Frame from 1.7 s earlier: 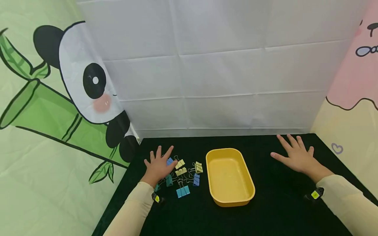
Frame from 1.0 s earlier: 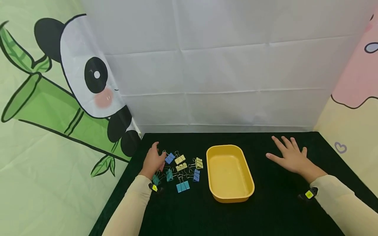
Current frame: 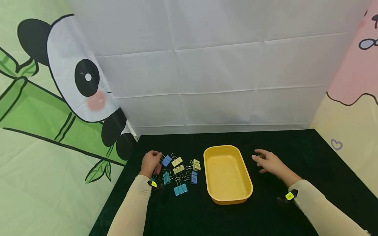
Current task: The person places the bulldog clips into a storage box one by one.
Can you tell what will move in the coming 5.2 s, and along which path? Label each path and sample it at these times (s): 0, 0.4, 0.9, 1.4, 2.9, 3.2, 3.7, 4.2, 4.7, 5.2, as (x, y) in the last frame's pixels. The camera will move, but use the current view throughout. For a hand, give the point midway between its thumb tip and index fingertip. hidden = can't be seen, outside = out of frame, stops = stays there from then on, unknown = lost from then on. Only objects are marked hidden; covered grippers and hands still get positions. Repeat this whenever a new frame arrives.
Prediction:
blue bulldog clip: (167, 161) (167, 161) (167, 161) (167, 161) (166, 155) (170, 152) (177, 150) (188, 152) (203, 155) (216, 164)
left hand: (154, 153) (152, 153) (151, 153) (151, 154) (154, 148) (159, 145) (165, 143) (177, 143) (193, 145) (206, 152)
right hand: (247, 153) (240, 161) (237, 161) stops

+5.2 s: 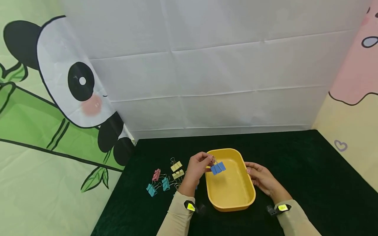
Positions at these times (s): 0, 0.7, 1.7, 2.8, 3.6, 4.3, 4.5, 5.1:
blue bulldog clip: (218, 168) (227, 183) (228, 193) (227, 198) stops
left hand: (207, 156) (220, 169) (223, 179) (184, 156) (154, 160) (156, 168) (155, 169) (148, 167)

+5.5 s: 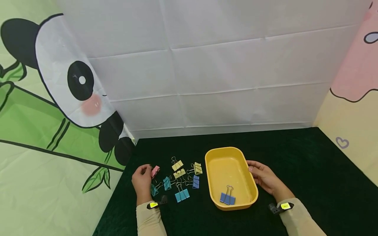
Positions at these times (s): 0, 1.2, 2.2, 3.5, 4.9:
pink bulldog clip: (155, 171) (177, 160) (206, 164) (223, 188) (223, 188)
left hand: (145, 165) (165, 153) (196, 154) (194, 155) (164, 155)

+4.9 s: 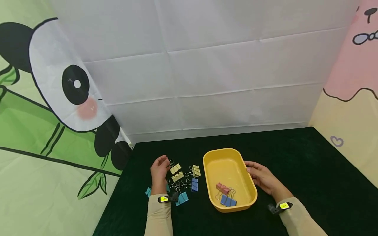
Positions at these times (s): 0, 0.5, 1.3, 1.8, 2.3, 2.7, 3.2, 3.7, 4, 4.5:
yellow bulldog clip: (175, 168) (175, 168) (179, 162) (184, 159) (197, 160) (207, 164) (215, 171) (216, 179) stops
left hand: (162, 158) (165, 159) (165, 156) (169, 152) (183, 149) (195, 151) (205, 157) (201, 158) (192, 154) (184, 155)

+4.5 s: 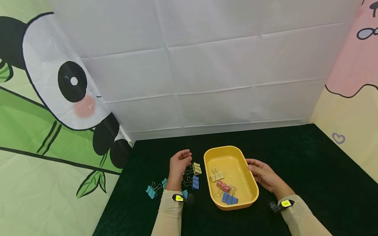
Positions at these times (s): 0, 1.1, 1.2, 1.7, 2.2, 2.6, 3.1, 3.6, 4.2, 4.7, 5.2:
yellow bulldog clip: (197, 168) (197, 168) (197, 167) (198, 161) (207, 160) (218, 163) (238, 172) (246, 183) (241, 185) stops
left hand: (185, 153) (186, 160) (186, 160) (186, 155) (194, 153) (205, 155) (227, 163) (240, 173) (235, 170) (200, 154) (176, 164)

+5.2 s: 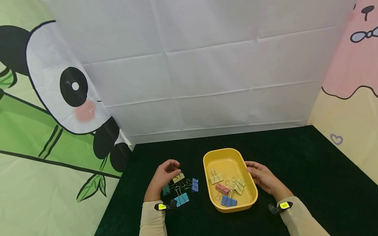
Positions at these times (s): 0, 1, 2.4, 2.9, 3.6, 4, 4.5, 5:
yellow bulldog clip: (178, 178) (178, 177) (199, 166) (225, 172) (238, 181) (238, 188) stops
left hand: (175, 167) (173, 173) (192, 158) (217, 163) (231, 171) (224, 167) (201, 162) (187, 165)

